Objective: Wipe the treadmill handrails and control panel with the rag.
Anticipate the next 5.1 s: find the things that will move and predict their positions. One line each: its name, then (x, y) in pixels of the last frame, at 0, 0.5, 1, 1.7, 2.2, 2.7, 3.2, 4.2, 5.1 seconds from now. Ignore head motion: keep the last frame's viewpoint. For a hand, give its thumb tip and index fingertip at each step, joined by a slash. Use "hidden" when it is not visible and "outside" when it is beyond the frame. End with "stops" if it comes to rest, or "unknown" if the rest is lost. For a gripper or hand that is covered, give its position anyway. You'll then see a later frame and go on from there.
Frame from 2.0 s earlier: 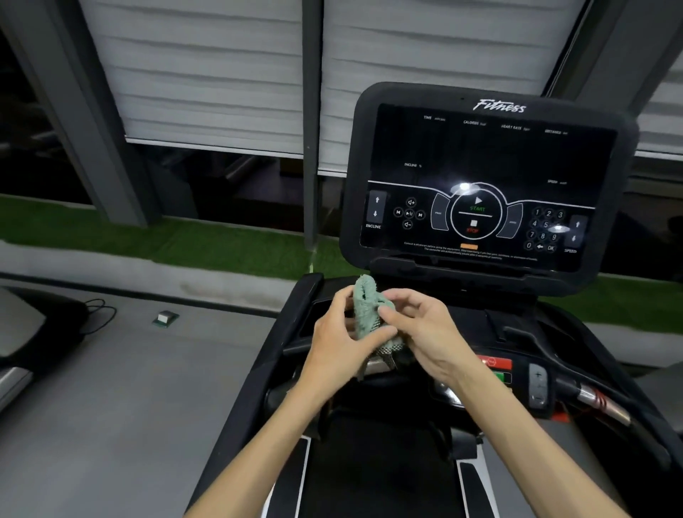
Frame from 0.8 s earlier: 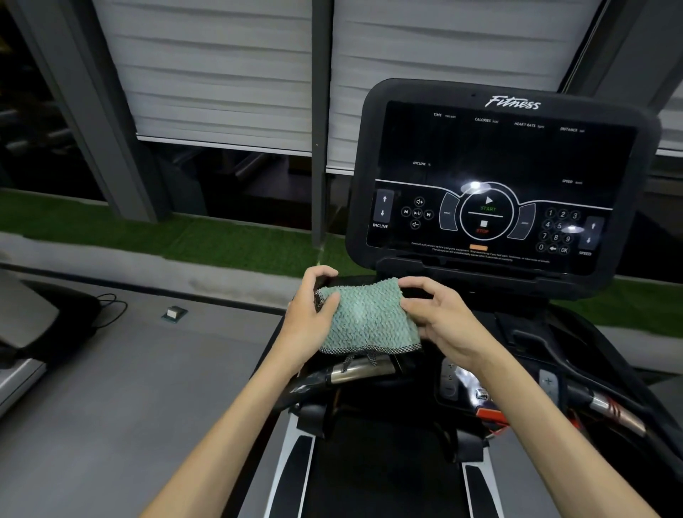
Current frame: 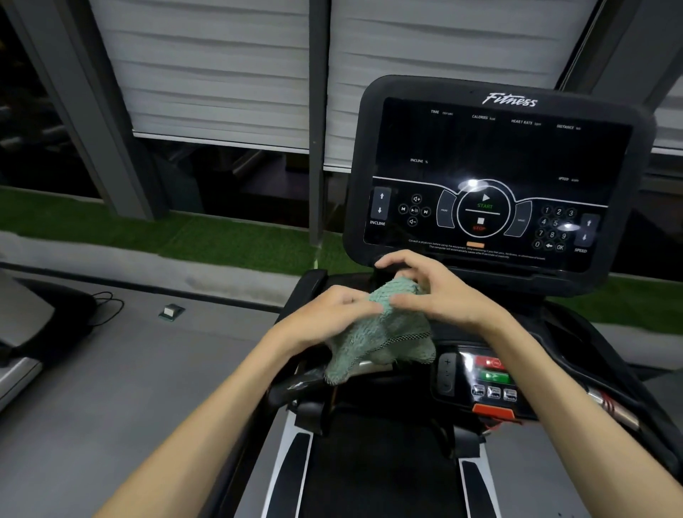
green rag: (382, 333) (364, 316) (359, 325) (387, 357) (385, 355) (365, 361) (384, 362) (389, 362) (347, 369)
left hand: (380, 306)/(383, 321) (363, 288)/(368, 283) (348, 334)/(347, 315) (273, 400)/(259, 369) (274, 410)/(259, 369) stops
right hand: (387, 300)/(376, 266) (381, 296)/(375, 285) (372, 331)/(373, 321) (411, 370)/(408, 357) (387, 367)/(394, 345) (354, 388)/(357, 355) (421, 392)/(383, 353) (431, 388)/(387, 358) (373, 367)/(332, 348)

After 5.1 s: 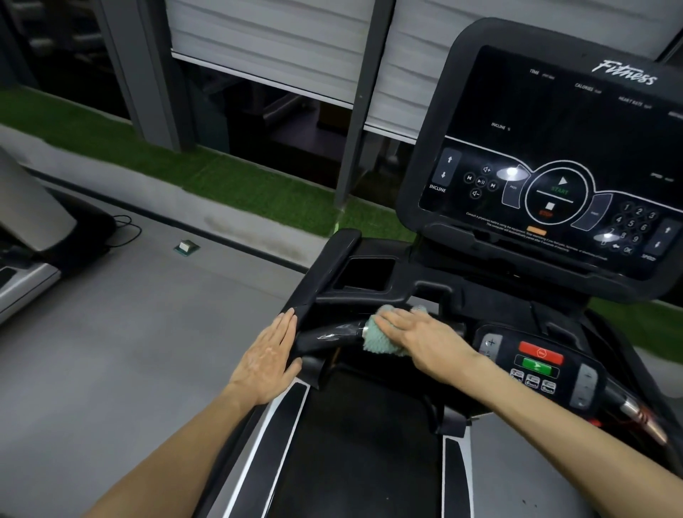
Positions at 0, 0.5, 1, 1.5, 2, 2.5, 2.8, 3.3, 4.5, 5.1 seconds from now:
green rag: (385, 330) (351, 332) (339, 333) (323, 334) (319, 335) (323, 329) (344, 333) (321, 334) (323, 329) (322, 328)
right hand: (412, 333)/(373, 307) (372, 346)/(341, 320) (360, 352)/(333, 325) (330, 342)/(304, 320) (325, 342)/(302, 317) (309, 350)/(295, 320) (359, 344)/(329, 319) (335, 363)/(313, 330) (317, 363)/(308, 340) (312, 367)/(304, 351)

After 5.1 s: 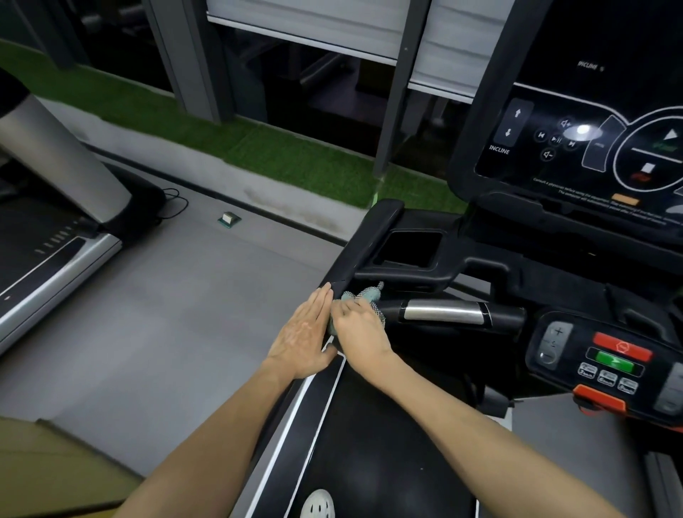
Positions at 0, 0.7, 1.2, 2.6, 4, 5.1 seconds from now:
green rag: (361, 305) (426, 313) (395, 311) (483, 318) outside outside
left hand: (337, 340)/(328, 286) (332, 338)/(329, 285) (332, 342)/(327, 286) (339, 337)/(328, 284) outside outside
right hand: (350, 345)/(342, 328) (450, 335)/(431, 302) (422, 347)/(395, 316) (479, 312)/(476, 288) outside outside

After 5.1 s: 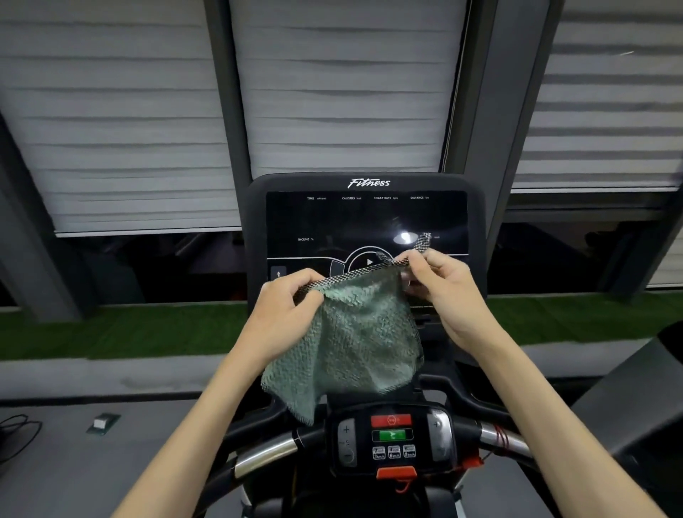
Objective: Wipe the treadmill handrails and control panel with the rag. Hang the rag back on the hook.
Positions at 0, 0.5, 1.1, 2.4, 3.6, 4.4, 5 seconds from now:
green rag: (347, 336) (310, 348) (73, 500) hidden hidden hidden hidden
left hand: (319, 290)/(337, 293) (263, 243)/(269, 235) (94, 324)/(100, 323) unknown
right hand: (408, 254)/(391, 261) (295, 253)/(291, 250) (98, 335)/(93, 344) unknown

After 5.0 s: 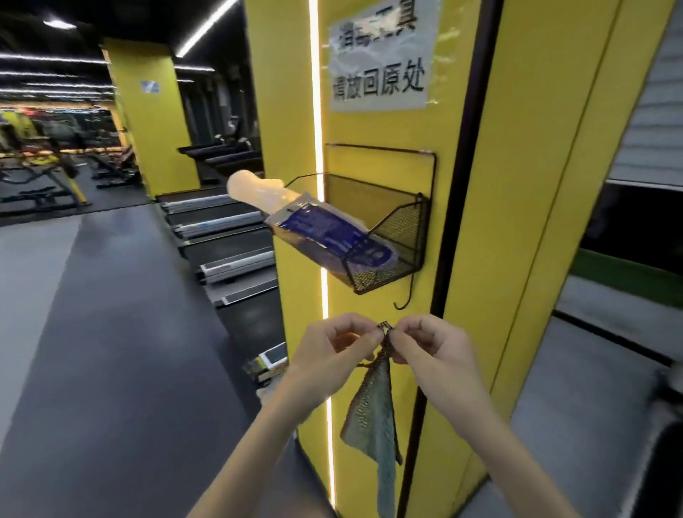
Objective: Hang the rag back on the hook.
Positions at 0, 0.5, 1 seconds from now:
green rag: (374, 417) (367, 373) (357, 373)
left hand: (380, 333)/(383, 338) (389, 307)/(386, 319) (392, 307)/(389, 318)
right hand: (391, 334)/(386, 342) (401, 311)/(394, 314) (407, 312)/(398, 311)

